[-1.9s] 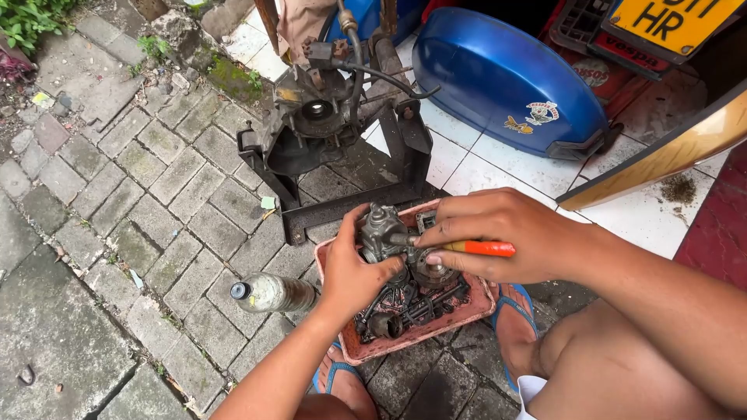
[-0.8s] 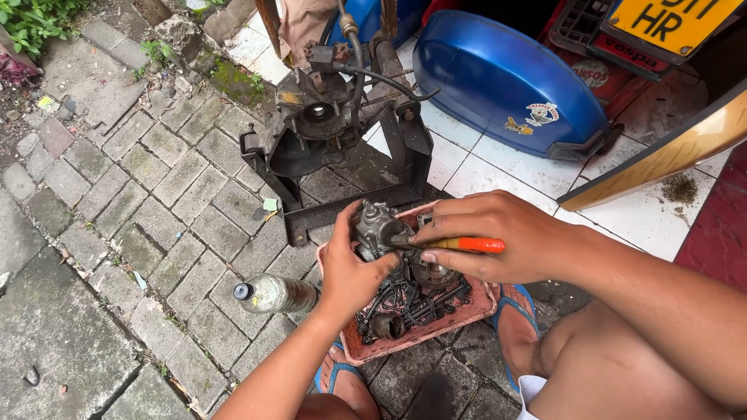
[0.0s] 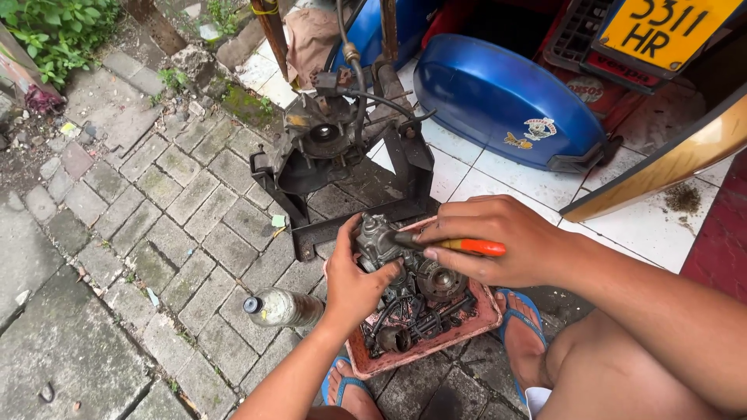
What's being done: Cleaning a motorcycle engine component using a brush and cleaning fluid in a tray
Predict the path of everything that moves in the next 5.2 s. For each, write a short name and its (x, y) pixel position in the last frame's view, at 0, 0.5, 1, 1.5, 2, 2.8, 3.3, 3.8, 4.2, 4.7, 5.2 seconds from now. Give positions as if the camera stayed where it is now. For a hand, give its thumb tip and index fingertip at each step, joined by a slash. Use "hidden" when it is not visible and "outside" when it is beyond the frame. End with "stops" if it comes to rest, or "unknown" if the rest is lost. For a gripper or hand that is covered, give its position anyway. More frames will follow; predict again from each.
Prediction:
paintbrush with orange-tipped handle: (447, 244) (446, 235) (448, 230) (443, 239) (442, 252) (447, 244) (449, 229) (447, 227) (452, 224) (460, 228) (462, 231)
left hand: (399, 264)/(360, 217) (403, 262)/(361, 217) (402, 263)/(358, 216) (393, 257)/(352, 217) (395, 265)/(347, 208) (400, 269)/(359, 219) (406, 275)/(370, 222) (393, 264)/(378, 229) (390, 265)/(370, 232) (390, 263)/(367, 232) (394, 262)/(354, 230)
right hand: (430, 251)/(418, 244) (429, 242)/(416, 236) (430, 237)/(416, 232) (430, 248)/(416, 239) (432, 263)/(412, 255) (431, 253)/(415, 244) (432, 236)/(420, 231) (434, 231)/(420, 226) (441, 225)/(429, 222) (446, 227)/(434, 233) (445, 230)/(433, 234)

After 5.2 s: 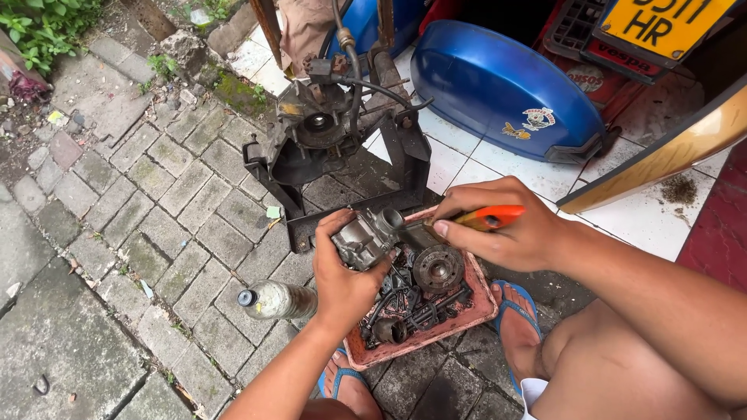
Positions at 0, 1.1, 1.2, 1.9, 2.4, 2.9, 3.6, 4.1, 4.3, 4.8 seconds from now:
paintbrush with orange-tipped handle: (460, 224) (460, 213) (463, 209) (460, 216) (463, 211) (459, 213) (461, 206) (462, 202) (463, 201) (450, 222)
right hand: (442, 222)/(430, 226) (446, 208)/(439, 208) (447, 204)/(440, 204) (444, 218)/(435, 220) (448, 207)/(441, 208) (446, 208)/(439, 209) (450, 202)/(439, 203) (450, 197)/(441, 195) (446, 198)/(437, 195) (437, 222)/(425, 221)

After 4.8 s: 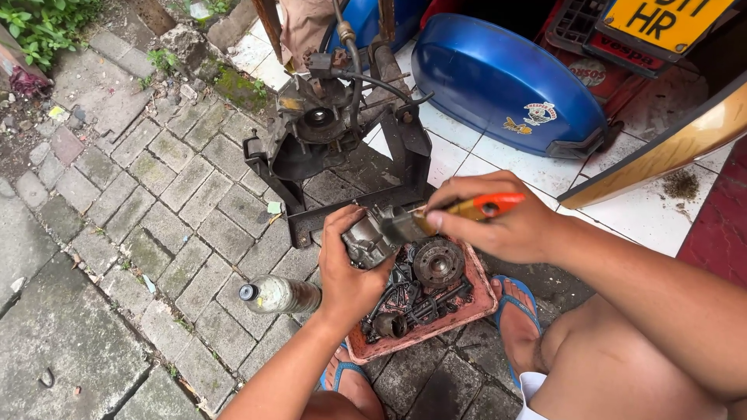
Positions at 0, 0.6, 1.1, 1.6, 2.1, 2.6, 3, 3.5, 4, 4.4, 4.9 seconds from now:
grey metal carburetor: (370, 237) (376, 239) (376, 239) (375, 240) (377, 240) (375, 237) (379, 239) (385, 242) (387, 242) (385, 242) (380, 244)
paintbrush with orange-tipped handle: (451, 216) (450, 213) (449, 214) (452, 212) (458, 206) (451, 203) (463, 200) (467, 194) (464, 190) (461, 193) (456, 200)
left hand: (391, 248)/(359, 217) (390, 247)/(368, 215) (389, 249)/(369, 216) (394, 249)/(369, 213) (402, 250)/(366, 206) (400, 249)/(364, 210) (390, 249)/(373, 213) (385, 253)/(373, 211) (384, 256)/(375, 214) (385, 255)/(374, 212) (389, 251)/(367, 209)
right hand: (438, 216)/(425, 215) (440, 212)/(433, 213) (439, 213)/(431, 213) (439, 213)/(429, 211) (441, 200)/(434, 200) (442, 199)/(434, 197) (453, 195)/(442, 193) (455, 185)/(446, 186) (454, 181)/(445, 181) (451, 188)/(442, 187) (445, 195)/(435, 194)

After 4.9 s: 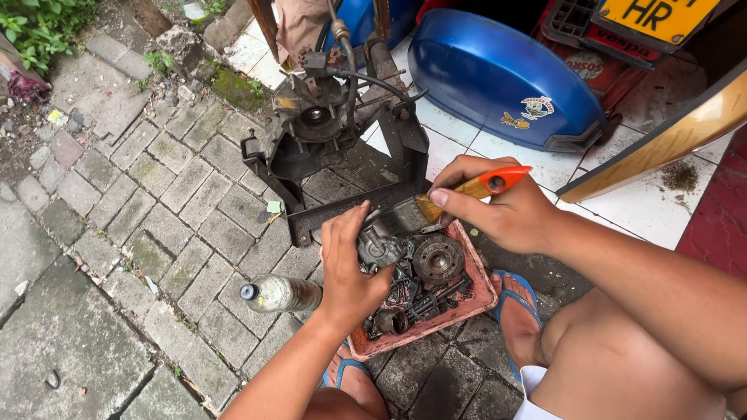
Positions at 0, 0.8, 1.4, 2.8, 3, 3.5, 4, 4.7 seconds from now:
left hand: (388, 248)/(365, 207) (389, 249)/(363, 208) (400, 250)/(367, 211) stops

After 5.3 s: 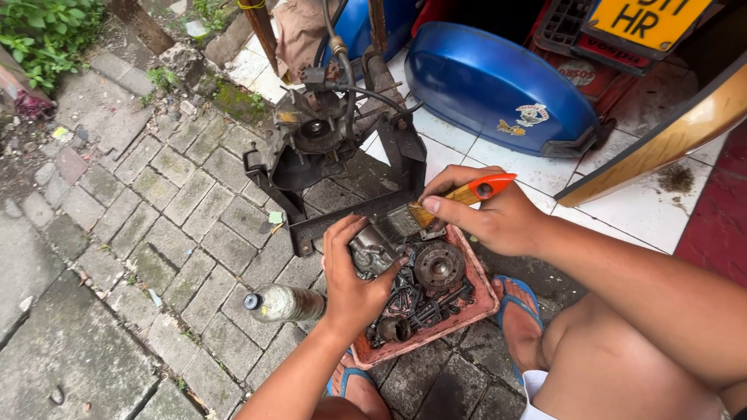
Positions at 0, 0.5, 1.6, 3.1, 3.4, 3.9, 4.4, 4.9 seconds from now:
grey metal carburetor: (371, 249) (375, 249) (370, 241) (384, 240) stops
paintbrush with orange-tipped handle: (445, 203) (450, 205) (460, 215) (434, 226) (436, 209) stops
left hand: (405, 258)/(363, 225) (403, 258)/(368, 223) (399, 258)/(349, 215) (410, 259)/(363, 216) stops
right hand: (431, 202)/(421, 200) (439, 200)/(426, 196) (441, 214)/(428, 215) (422, 231)/(416, 232) (427, 206)/(424, 211) (431, 208)/(433, 212) (430, 206)/(431, 208) (424, 210)/(424, 212)

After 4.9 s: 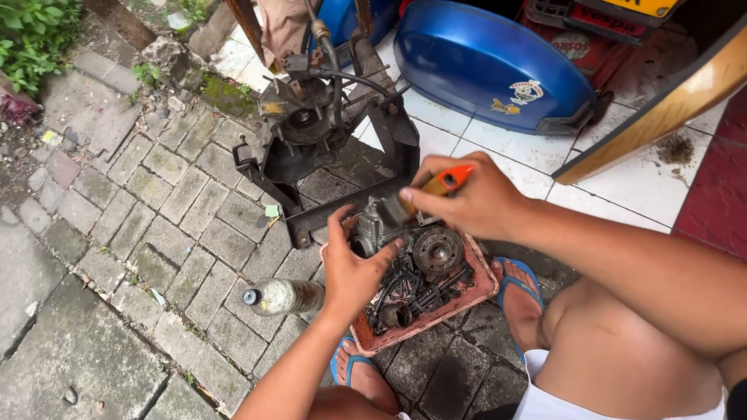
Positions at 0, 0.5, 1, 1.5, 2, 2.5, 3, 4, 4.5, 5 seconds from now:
paintbrush with orange-tipped handle: (425, 194) (431, 200) (431, 194) (430, 200) (429, 198) (433, 194) (427, 203) (435, 218) stops
right hand: (416, 197)/(415, 199) (421, 201)/(423, 203) (423, 190)/(423, 193) (419, 202)/(418, 202) (415, 202)/(417, 203) (418, 191)/(417, 194) (417, 201)/(412, 203) (417, 225)/(410, 224) (416, 216)/(414, 216) (415, 217)/(408, 221)

